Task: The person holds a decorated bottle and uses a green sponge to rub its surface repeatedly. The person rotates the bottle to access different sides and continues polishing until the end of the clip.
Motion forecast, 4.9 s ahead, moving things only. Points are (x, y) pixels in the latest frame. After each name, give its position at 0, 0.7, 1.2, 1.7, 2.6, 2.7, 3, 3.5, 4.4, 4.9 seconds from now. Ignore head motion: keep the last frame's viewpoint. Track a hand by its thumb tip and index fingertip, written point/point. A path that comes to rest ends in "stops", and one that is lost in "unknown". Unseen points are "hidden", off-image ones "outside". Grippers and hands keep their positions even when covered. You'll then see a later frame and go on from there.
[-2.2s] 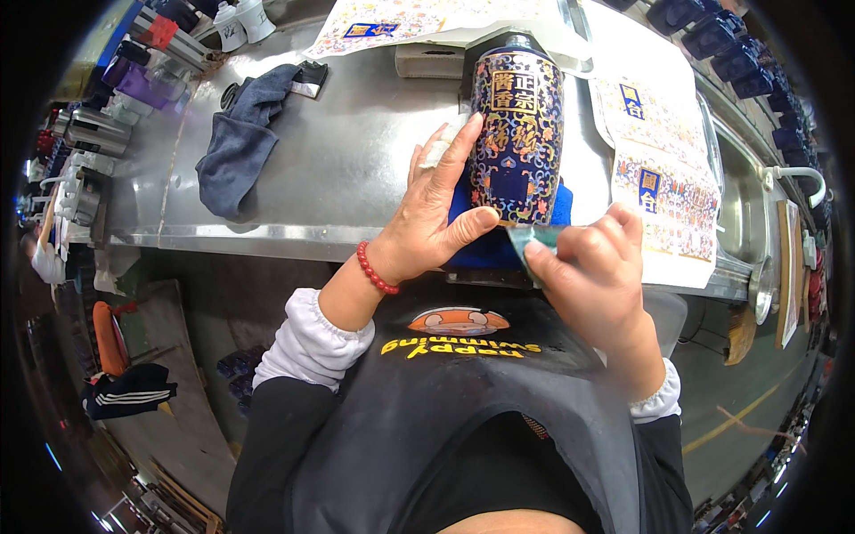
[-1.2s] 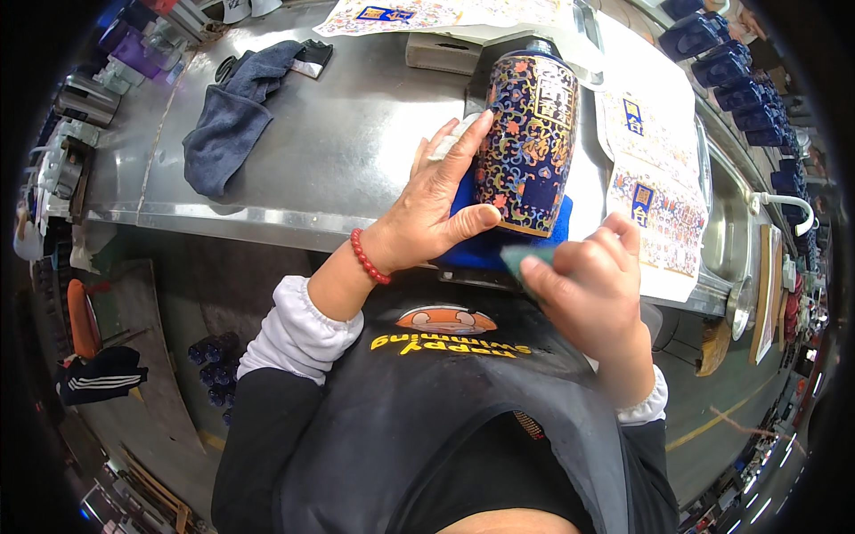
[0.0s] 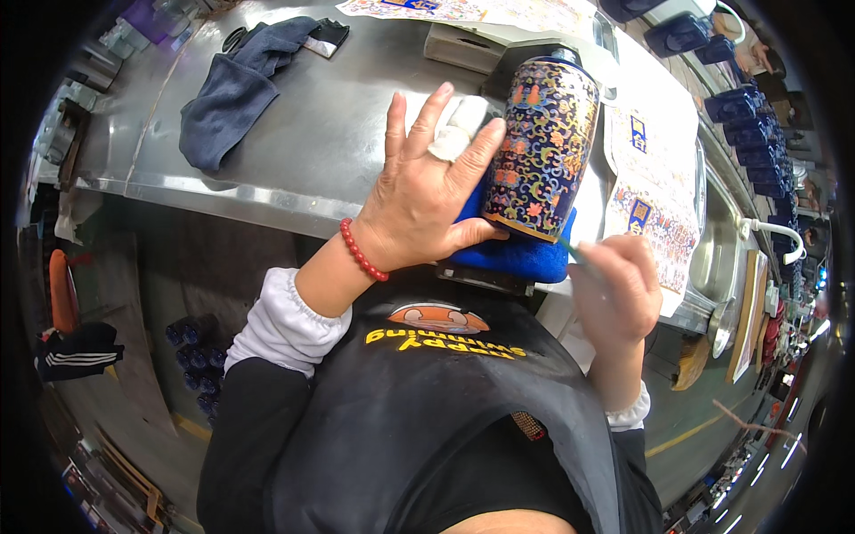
flat green sponge scraper: (572, 251) hidden hidden hidden (524, 274) (526, 278) (577, 242) stops
left hand: (501, 232)/(499, 122) (508, 228)/(498, 131) (509, 227)/(500, 133) (523, 226)/(497, 128) (509, 298)/(490, 183) (510, 300)/(492, 188) (521, 312)/(520, 212) (533, 300)/(550, 223) (520, 288)/(525, 214) (523, 292)/(512, 196)
right hand: (568, 265)/(580, 242) (547, 267)/(527, 226) (545, 262)/(523, 225) (571, 260)/(557, 224) (557, 261)/(557, 252) (554, 268)/(558, 256) (580, 226)/(587, 217) stops

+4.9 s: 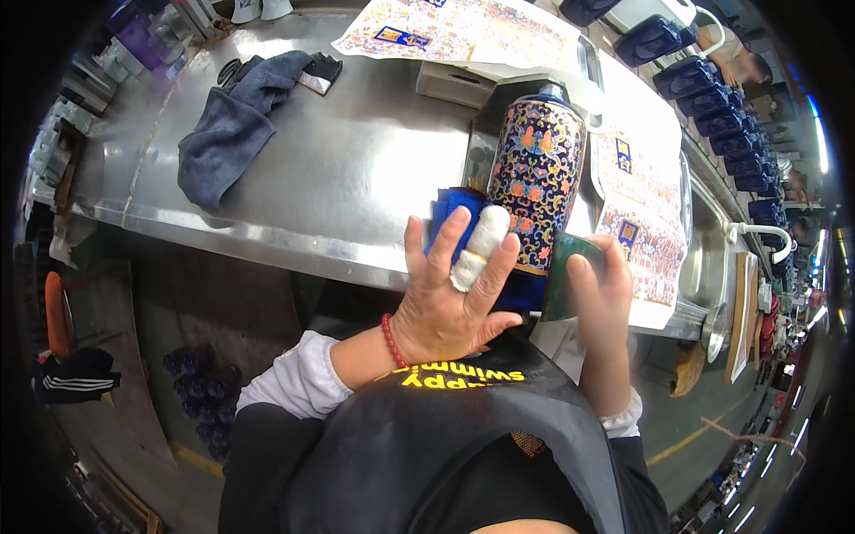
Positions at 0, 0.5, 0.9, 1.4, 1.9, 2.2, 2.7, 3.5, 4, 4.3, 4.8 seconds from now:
decorated dark blue bottle: (534, 179) (536, 180) (536, 179) (538, 172) (541, 169) (546, 165) (543, 165) (538, 179) stops
flat green sponge scraper: (568, 274) (568, 274) (567, 276) (573, 274) (578, 272) (599, 250) (614, 226) hidden hidden hidden hidden
left hand: (519, 322)/(505, 232) (518, 306)/(516, 237) (519, 328)/(541, 276) (563, 321)/(559, 217) (573, 285)/(561, 176) (582, 262)/(548, 143) (594, 246)/(566, 136) (564, 209)/(512, 105) (566, 218)/(516, 109) (563, 232)/(523, 118) (561, 243)/(536, 129)
right hand: (569, 256)/(575, 247) (571, 257)/(575, 247) (571, 258)/(580, 246) (576, 256)/(585, 243) (583, 261)/(592, 246) (602, 243)/(608, 222) (619, 215)/(622, 195) (587, 184)/(563, 121) (582, 178)/(561, 115) (584, 190)/(558, 125) (583, 189)/(556, 126)

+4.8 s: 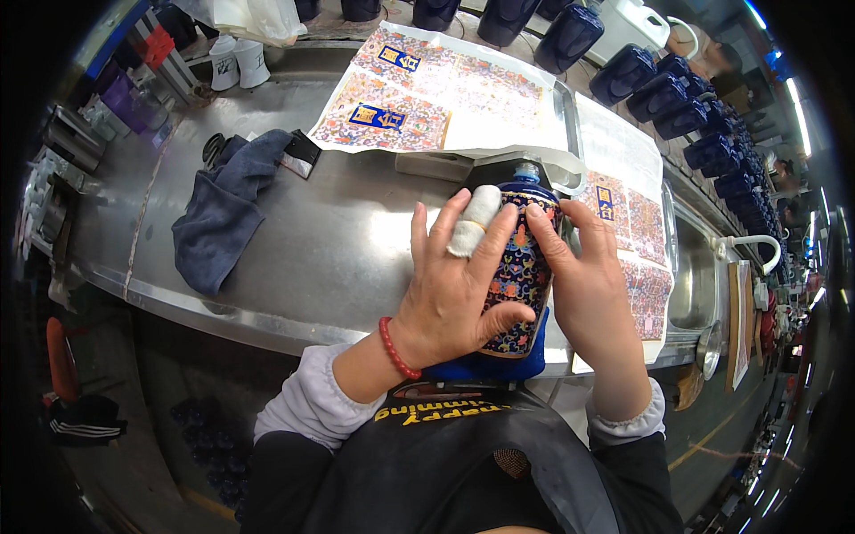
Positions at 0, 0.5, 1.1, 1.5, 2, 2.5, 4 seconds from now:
flat green sponge scraper: hidden hidden hidden (581, 228) (542, 247) hidden (553, 218)
left hand: (538, 329)/(512, 215) (527, 287)/(508, 209) (537, 314)/(522, 225) (542, 369)/(543, 272) (530, 289)/(515, 193) (526, 286)/(496, 194) (534, 288)/(519, 201)
right hand: (561, 263)/(531, 210) (568, 258)/(546, 204) (576, 252)/(566, 200) (573, 229)/(574, 206) (558, 258)/(562, 240) (587, 234)/(578, 195) (565, 240)/(573, 224)

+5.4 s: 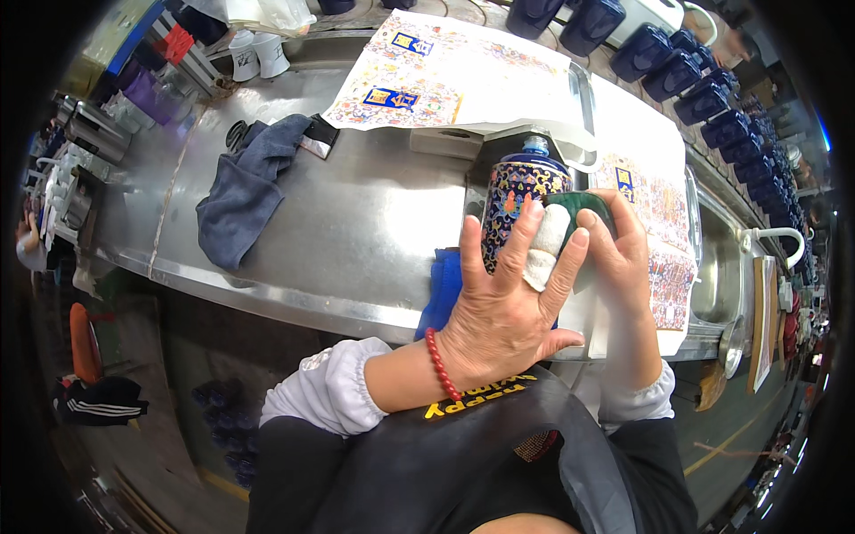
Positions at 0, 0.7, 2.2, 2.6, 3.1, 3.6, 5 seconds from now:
flat green sponge scraper: (574, 218) (573, 231) (574, 234) (574, 234) (597, 218) (554, 202) (546, 238)
left hand: (576, 346)/(572, 237) (577, 340)/(551, 244) (542, 297)/(504, 215) (505, 250)/(501, 217) (533, 301)/(502, 211) (531, 325)/(486, 193) (504, 326)/(472, 229)
right hand: (580, 213)/(576, 205) (578, 214)/(574, 206) (577, 213)/(572, 205) (578, 213)/(574, 205) (594, 215)/(600, 196) (568, 201)/(559, 178) (557, 266)/(556, 249)

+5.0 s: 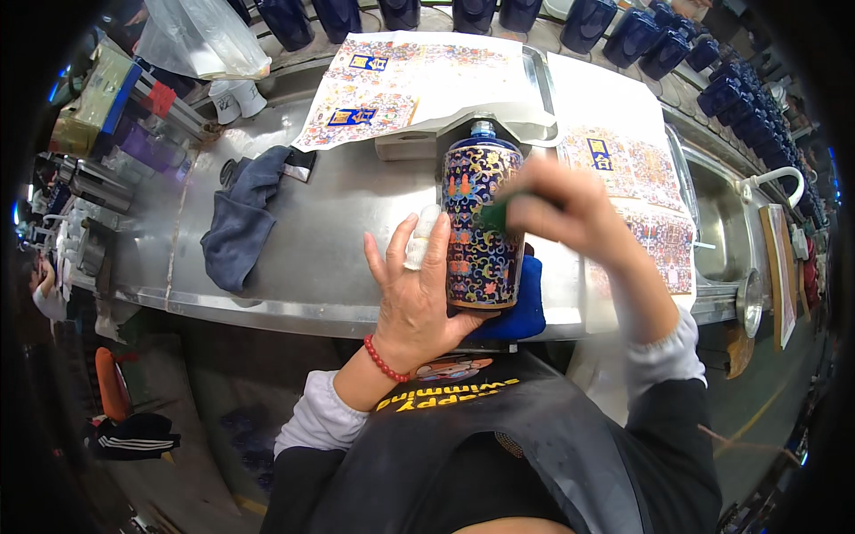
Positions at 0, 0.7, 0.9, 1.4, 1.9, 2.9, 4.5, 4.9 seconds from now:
flat green sponge scraper: (500, 214) (482, 200) (501, 165) (495, 296) (488, 201) (469, 304) (514, 180) (532, 203)
left hand: (490, 311)/(437, 220) (488, 308)/(437, 223) (487, 309)/(437, 223) (487, 311)/(433, 222) (485, 307)/(437, 220) (495, 307)/(448, 218) (485, 314)/(431, 226) (500, 286)/(460, 156)
right hand: (517, 239)/(512, 222) (502, 225)/(499, 213) (510, 194)/(512, 173) (504, 261)/(502, 245) (510, 237)/(507, 220) (502, 256)/(492, 247) (520, 203)/(523, 184) (540, 191)/(536, 183)

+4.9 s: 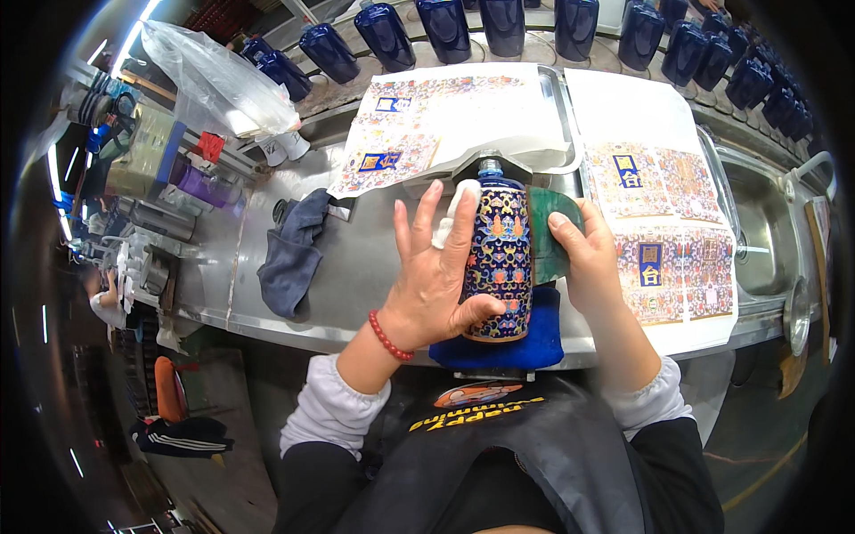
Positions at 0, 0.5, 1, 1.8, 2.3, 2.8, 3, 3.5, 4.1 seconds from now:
flat green sponge scraper: (550, 232) (550, 237) (549, 239) (521, 340) (529, 324) (515, 312) (527, 318) (528, 331) (557, 288)
left hand: (508, 319)/(466, 197) (518, 281)/(519, 188) (491, 297)/(464, 198) (500, 333)/(459, 250) (503, 331)/(452, 242) (510, 338)/(450, 244) (507, 336)/(451, 245) (512, 337)/(445, 246) (494, 364)/(486, 261)
right hand: (556, 220)/(554, 211) (553, 218)/(553, 211) (547, 258)/(542, 239) (541, 350)/(531, 338) (541, 355)/(524, 344) (531, 348)/(515, 338) (538, 346)/(525, 333) (538, 359)/(524, 343) (557, 285)/(562, 275)

